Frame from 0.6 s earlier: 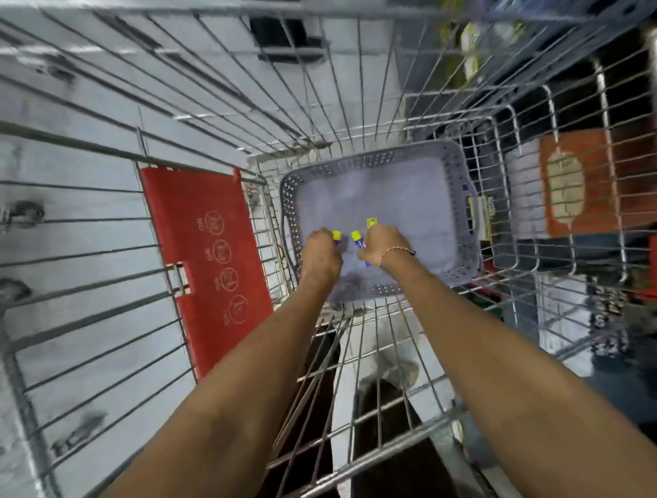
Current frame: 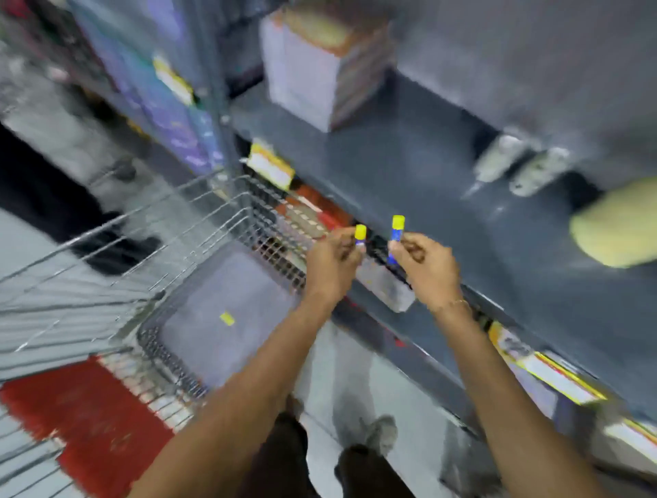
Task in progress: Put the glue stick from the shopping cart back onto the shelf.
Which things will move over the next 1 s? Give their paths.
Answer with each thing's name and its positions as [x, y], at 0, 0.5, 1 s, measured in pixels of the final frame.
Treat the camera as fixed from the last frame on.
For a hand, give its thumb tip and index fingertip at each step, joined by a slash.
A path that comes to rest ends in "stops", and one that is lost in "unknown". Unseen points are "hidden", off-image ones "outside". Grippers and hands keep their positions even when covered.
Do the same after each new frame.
blue glue stick with yellow cap: [360, 237] outside outside
blue glue stick with yellow cap: [396, 236] outside outside
left hand: [357, 250]/[360, 240] outside outside
right hand: [392, 246]/[391, 242] outside outside

